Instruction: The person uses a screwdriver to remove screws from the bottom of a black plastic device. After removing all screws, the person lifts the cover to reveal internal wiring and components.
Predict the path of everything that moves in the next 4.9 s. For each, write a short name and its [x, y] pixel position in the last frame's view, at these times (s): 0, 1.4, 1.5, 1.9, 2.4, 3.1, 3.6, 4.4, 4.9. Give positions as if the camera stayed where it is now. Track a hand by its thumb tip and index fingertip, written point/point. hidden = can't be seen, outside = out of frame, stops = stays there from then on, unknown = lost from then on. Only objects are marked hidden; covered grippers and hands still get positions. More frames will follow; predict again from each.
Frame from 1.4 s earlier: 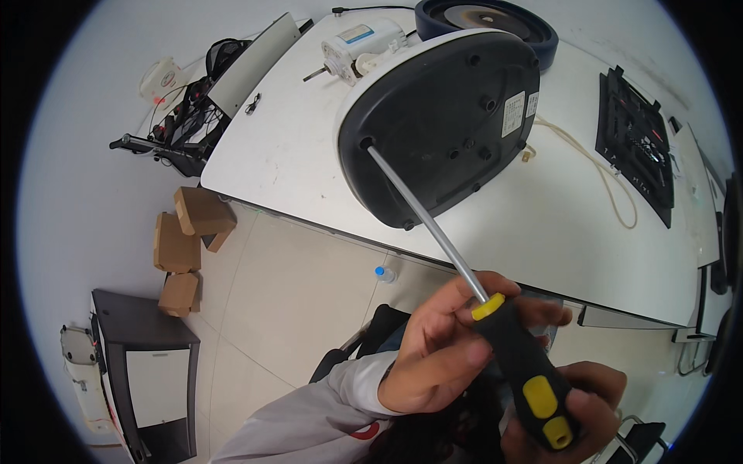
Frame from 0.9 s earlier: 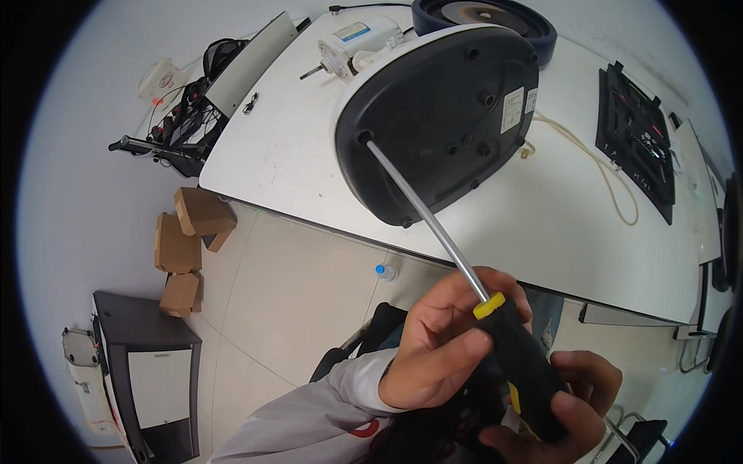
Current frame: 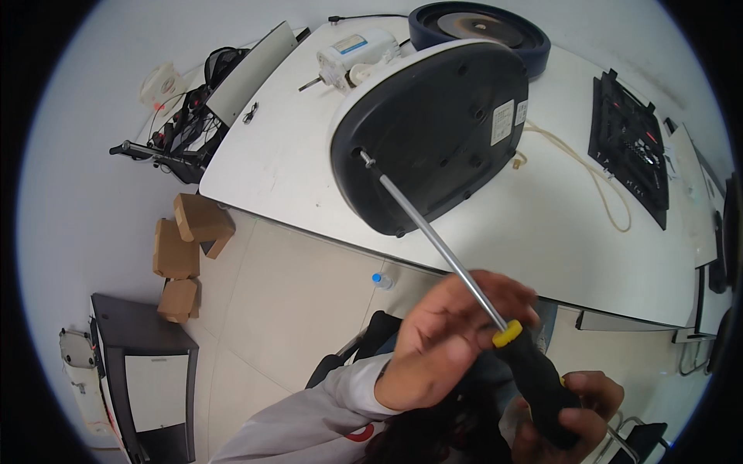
black and yellow screwdriver: [511, 339] [643, 345] [644, 344] [644, 341] [564, 255] [547, 243] [556, 233] [564, 214] [575, 209]
left hand: [453, 340]/[494, 268] [607, 178]/[610, 175] [608, 178]/[610, 175] [589, 207]/[602, 185] [371, 190]/[282, 175] [374, 199]/[303, 180] [371, 200]/[294, 184] [389, 200]/[297, 179] [394, 202]/[297, 179]
right hand: [519, 427]/[569, 404] [645, 382]/[646, 369] [644, 383]/[646, 369] [634, 394]/[641, 369] [600, 323]/[608, 287] [567, 321]/[588, 284] [576, 320]/[601, 274] [558, 327]/[628, 269] [566, 317]/[640, 270]

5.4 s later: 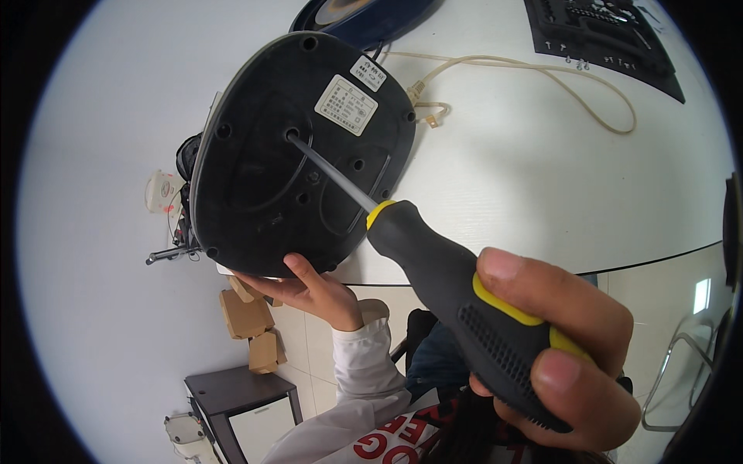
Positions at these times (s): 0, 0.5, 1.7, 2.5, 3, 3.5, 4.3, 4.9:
black and yellow screwdriver: [391, 225] [383, 228] [383, 205] [376, 211] [340, 238] [387, 224] [411, 203] [392, 196]
right hand: [458, 374]/[553, 351] [448, 388]/[510, 356] [463, 428]/[592, 277] [467, 381]/[512, 331] [430, 401]/outside [443, 389]/[557, 399] [492, 363]/[618, 280] [459, 438]/[559, 225]

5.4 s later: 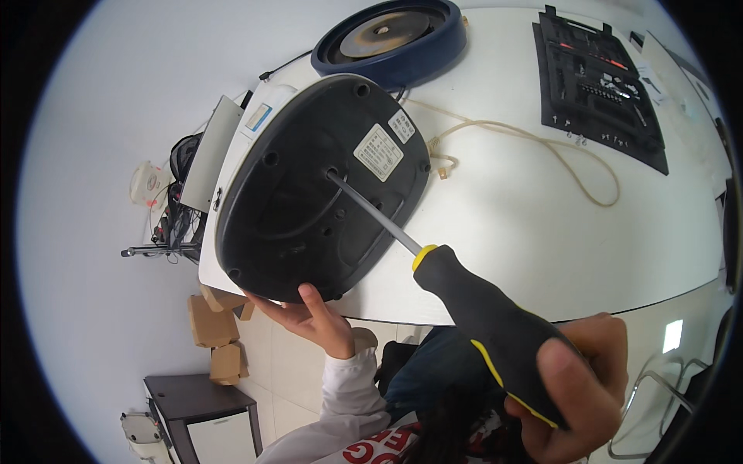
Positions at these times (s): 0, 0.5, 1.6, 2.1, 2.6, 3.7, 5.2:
black and yellow screwdriver: [432, 264] [428, 253] [422, 264] [419, 264] [432, 263] [432, 257] [501, 261]
left hand: [301, 285]/[242, 283] [289, 287]/[243, 283] [431, 326]/[474, 260] [410, 307]/[457, 257] [442, 300]/[476, 258] [414, 290]/[466, 240] [491, 323]/[527, 243]
right hand: [461, 386]/[521, 294] [488, 375]/[479, 367] [487, 374]/[528, 311] [495, 385]/[540, 310] [534, 367]/[555, 305] [502, 366]/[548, 302] [547, 359]/[574, 351]

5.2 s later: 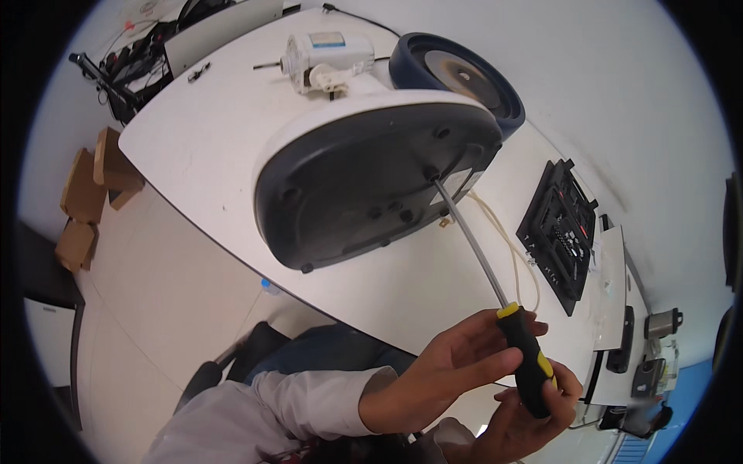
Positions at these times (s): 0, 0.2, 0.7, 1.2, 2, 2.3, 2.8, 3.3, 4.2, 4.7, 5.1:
black and yellow screwdriver: [510, 316] [505, 315] [497, 318] [499, 317] [502, 315] [507, 313] [501, 311] [506, 318] [511, 320] [519, 346] [512, 367]
small dark screw: hidden hidden hidden hidden hidden hidden hidden hidden [436, 175] [459, 228] [482, 255]
left hand: [515, 352]/[521, 311] [524, 346]/[520, 307] [510, 336]/[508, 302] [506, 348]/[516, 323] [510, 344]/[518, 317] [507, 343]/[506, 299] [505, 334]/[496, 287] [501, 325]/[509, 293] [499, 309]/[514, 289] [461, 250]/[472, 228] [465, 244]/[487, 240]
right hand: [512, 387]/[544, 381] [547, 392]/[569, 367] [501, 388]/[546, 372] [498, 391]/[534, 373] [501, 388]/[544, 367] [537, 385]/[550, 357] [531, 381]/[562, 354] [505, 397]/[521, 384] [510, 391]/[532, 380] [517, 408]/[544, 400] [511, 418]/[539, 411]

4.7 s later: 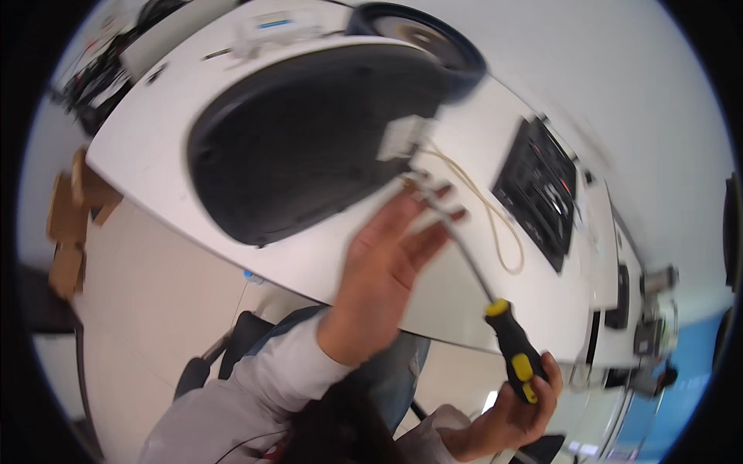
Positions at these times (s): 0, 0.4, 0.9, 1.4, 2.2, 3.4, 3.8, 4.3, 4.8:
black and yellow screwdriver: [498, 311] [494, 335] [540, 333] [539, 346] [505, 347] [395, 301] [392, 310] [400, 306] [400, 299]
black and white plastic appliance base: [311, 137] [311, 137] [311, 137] [311, 137] [311, 137] [313, 132] [300, 123] [300, 124] [291, 118]
small dark screw: [417, 184] [438, 210] hidden hidden hidden hidden hidden hidden hidden
left hand: [408, 205]/[426, 182] [417, 198]/[446, 194] [505, 221]/[493, 224] [509, 223]/[500, 219] [338, 264]/[340, 251] [234, 199]/[188, 157] [213, 186]/[182, 165] [203, 191]/[177, 160] [187, 188]/[174, 157]
right hand: [502, 381]/[532, 372] [499, 391]/[528, 384] [539, 381]/[556, 372] [539, 389]/[556, 379] [539, 391]/[544, 370] [409, 397]/[461, 360] [393, 395]/[440, 368] [373, 392]/[459, 362] [388, 383]/[452, 371]

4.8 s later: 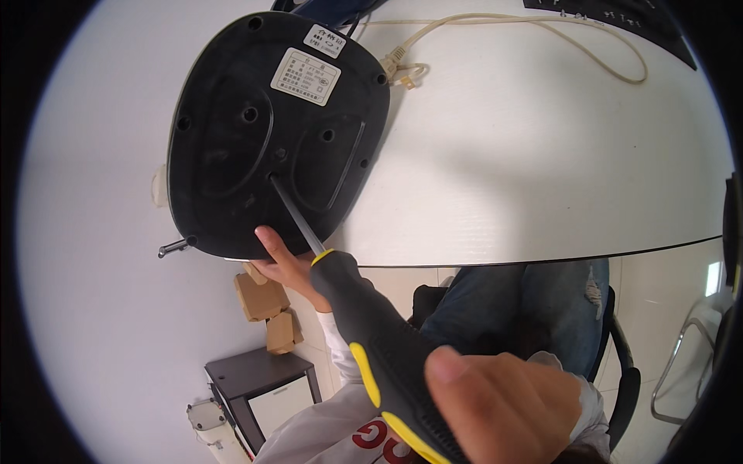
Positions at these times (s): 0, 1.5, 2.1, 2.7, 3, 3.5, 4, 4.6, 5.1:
black and yellow screwdriver: [331, 268] [322, 271] [366, 264] [323, 288] [328, 285] [352, 265] [345, 281] [362, 261] [411, 257]
left hand: [257, 238]/[245, 223] [267, 224]/[244, 211] [283, 222]/[249, 217] [326, 337]/[408, 287] [332, 327]/[410, 267] [368, 312]/[418, 272] [358, 348]/[426, 287] [360, 327]/[445, 233] [400, 341]/[462, 269]
right hand: [395, 374]/[427, 379] [386, 419]/[487, 300] [469, 358]/[411, 365] [435, 386]/[343, 391] [430, 380]/[423, 346] [442, 378]/[476, 305] [480, 382]/[406, 391] [505, 354]/[440, 341] [500, 365]/[503, 367]

